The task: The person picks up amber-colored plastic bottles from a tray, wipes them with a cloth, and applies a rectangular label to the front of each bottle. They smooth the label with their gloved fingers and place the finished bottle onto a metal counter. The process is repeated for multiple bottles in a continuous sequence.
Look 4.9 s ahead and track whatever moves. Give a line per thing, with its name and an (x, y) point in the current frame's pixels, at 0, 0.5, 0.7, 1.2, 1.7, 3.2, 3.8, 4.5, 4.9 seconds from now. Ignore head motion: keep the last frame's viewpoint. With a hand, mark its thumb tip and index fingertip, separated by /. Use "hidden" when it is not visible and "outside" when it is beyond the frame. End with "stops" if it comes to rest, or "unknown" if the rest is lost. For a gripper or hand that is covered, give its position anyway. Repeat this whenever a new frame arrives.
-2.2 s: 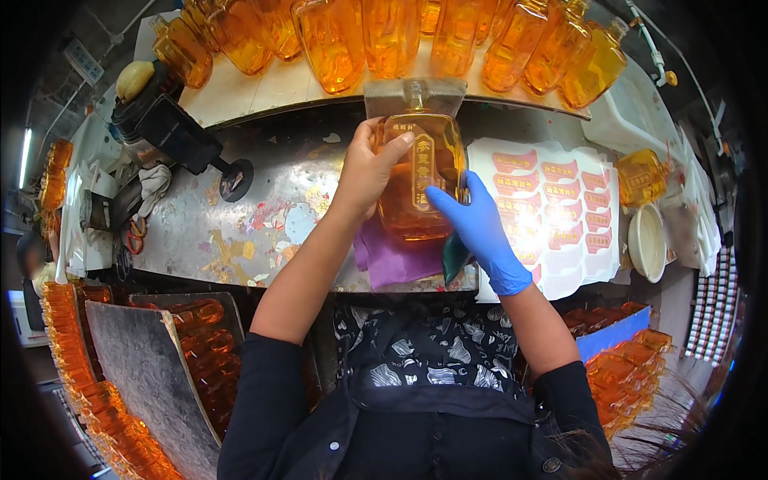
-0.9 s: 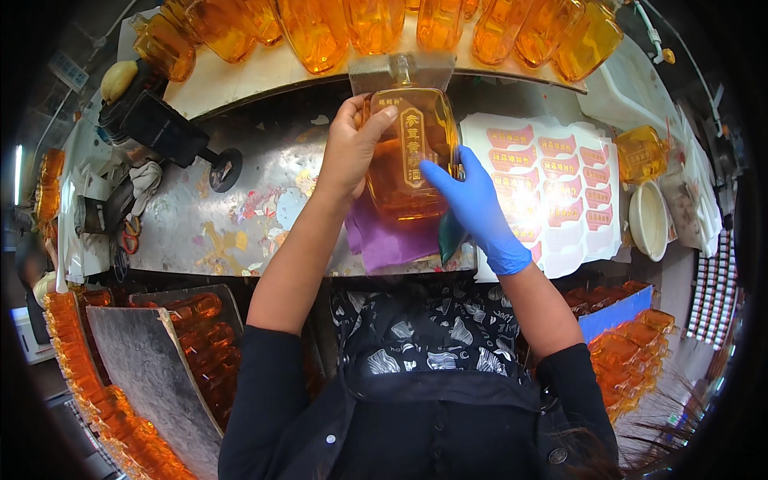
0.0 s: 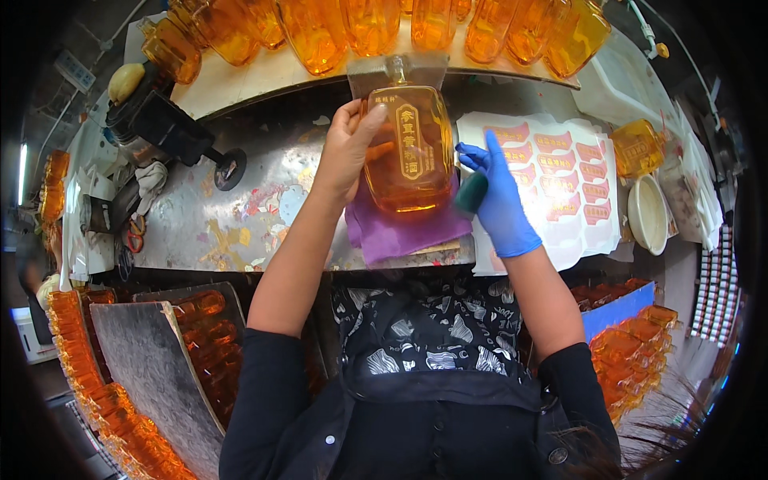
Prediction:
amber bottle: (406, 144) (406, 145) (403, 144) (405, 144) (403, 146) hidden hidden hidden (255, 40)
amber bottle: hidden hidden hidden hidden hidden hidden hidden (41, 287) (348, 142)
green squeegee card: (470, 193) (476, 144) (421, 149) (423, 193) (442, 232) (352, 239) (493, 286) (540, 304) (556, 310)
left hand: (383, 112)/(373, 104) (407, 163)/(377, 124) (408, 165)/(378, 125) (335, 137)/(354, 127) (381, 120)/(389, 127) (94, 383)/(98, 402) (96, 309)/(92, 315) (58, 261)/(61, 251) (311, 114)/(313, 105)
right hand: (482, 140)/(459, 145) (483, 150)/(480, 132) (433, 146)/(428, 126) (436, 194)/(417, 184) (463, 230)/(442, 218) (370, 236)/(360, 235) (505, 234)/(490, 268) (537, 266)/(560, 238) (574, 268)/(569, 259)

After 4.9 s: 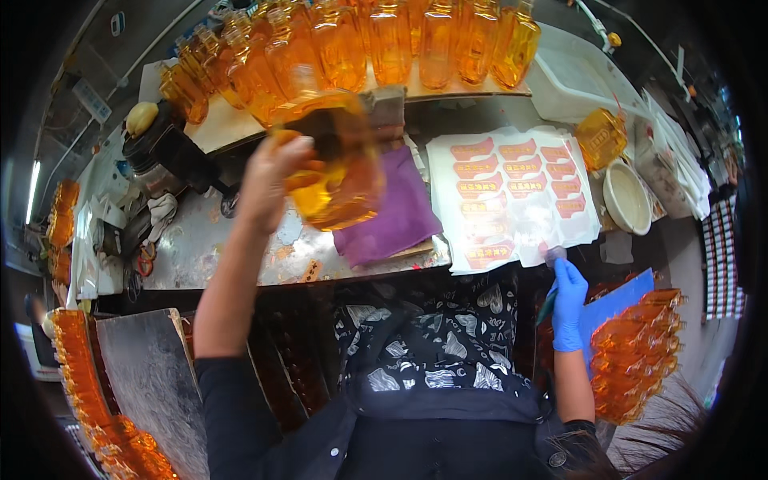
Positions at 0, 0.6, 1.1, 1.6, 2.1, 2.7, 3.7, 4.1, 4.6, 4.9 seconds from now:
amber bottle: (329, 162) (377, 161) stops
green squeegee card: (546, 306) (439, 206) (434, 230) (423, 233) (424, 234) (424, 233) (421, 230) (439, 200) (372, 100) (400, 214)
gold-lettered label: (553, 254) (380, 132) (380, 164) stops
left hand: (299, 139)/(301, 136) (351, 138)/(356, 146) (364, 136)/(357, 134) (367, 138)/(358, 134) (368, 136)/(359, 133) (366, 135)/(359, 133) (363, 136)/(360, 133) (366, 140)/(358, 137) (381, 171)/(360, 146) (320, 152)/(339, 152)
right hand: (556, 261)/(550, 255) (408, 165)/(390, 149) (408, 173)/(423, 165) (395, 180)/(412, 179) (396, 179)/(415, 179) (394, 178)/(414, 176) (394, 175)/(410, 178) (437, 155)/(423, 169) (381, 114)/(378, 103) (407, 211)/(393, 202)

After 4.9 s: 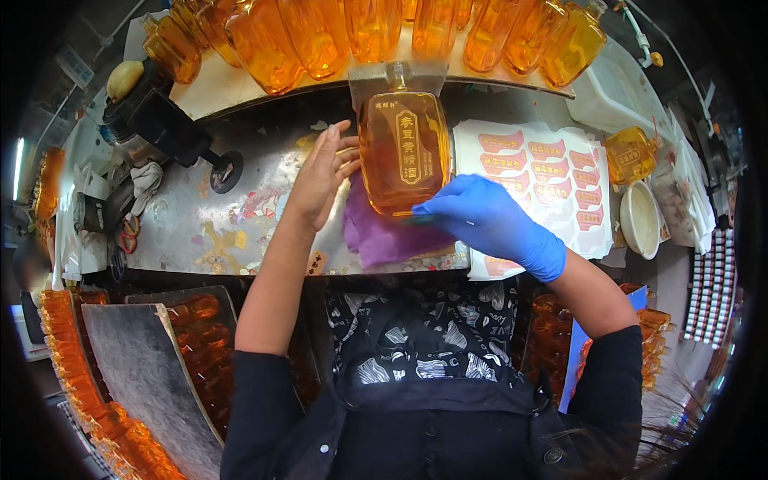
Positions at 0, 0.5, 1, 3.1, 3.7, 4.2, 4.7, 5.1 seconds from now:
amber bottle: (403, 150) (403, 153) (183, 74) hidden (221, 65) stops
amber bottle: hidden hidden hidden (115, 174) (402, 146) (404, 150) stops
green squeegee card: (426, 216) (446, 192) (483, 222) hidden (560, 281) (508, 260) (449, 236) (449, 236)
gold-lettered label: hidden hidden hidden hidden (540, 226) (408, 146) (407, 154) (410, 152)
left hand: (334, 128)/(354, 127) (387, 136)/(384, 143) (195, 80)/(177, 89) (66, 177)/(81, 156) (384, 118)/(379, 121) (385, 107)/(374, 103) (382, 110)/(373, 102) (390, 114)/(377, 102)
right hand: (433, 212)/(420, 202) (464, 195)/(454, 178) (482, 230)/(485, 219) (532, 272)/(549, 249) (560, 226)/(541, 221) (434, 182)/(415, 174) (421, 172)/(440, 160) (424, 170)/(435, 162)

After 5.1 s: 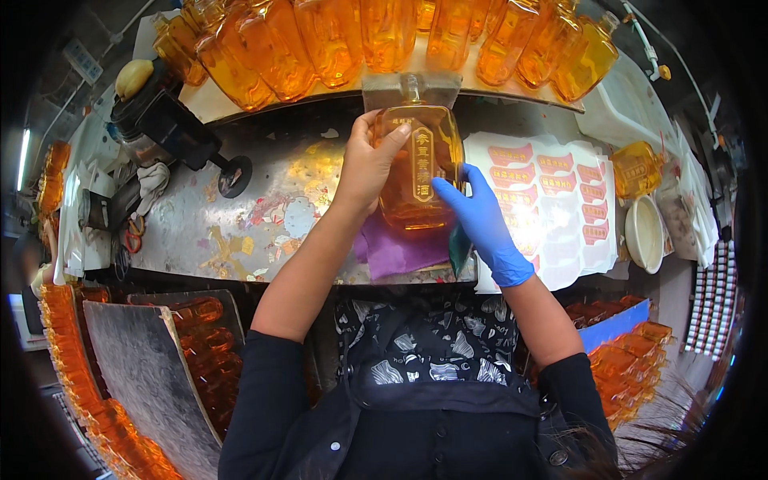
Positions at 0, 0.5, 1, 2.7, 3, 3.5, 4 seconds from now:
amber bottle: (418, 166) (418, 166) (419, 165) (417, 162) (419, 162) (414, 163) (198, 140)
green squeegee card: (458, 250) (459, 249) (459, 248) (457, 160) (422, 100) (424, 79) (509, 191)
left hand: (405, 125)/(391, 112) (403, 123)/(392, 111) (403, 123)/(394, 112) (421, 178)/(393, 142) (421, 175)/(397, 142) (385, 122)/(396, 135) (195, 158)/(178, 153)
right hand: (436, 183)/(447, 174) (435, 180)/(447, 175) (436, 181)/(447, 174) (467, 171)/(467, 144) (432, 102)/(426, 83) (437, 90)/(433, 77) (517, 205)/(522, 191)

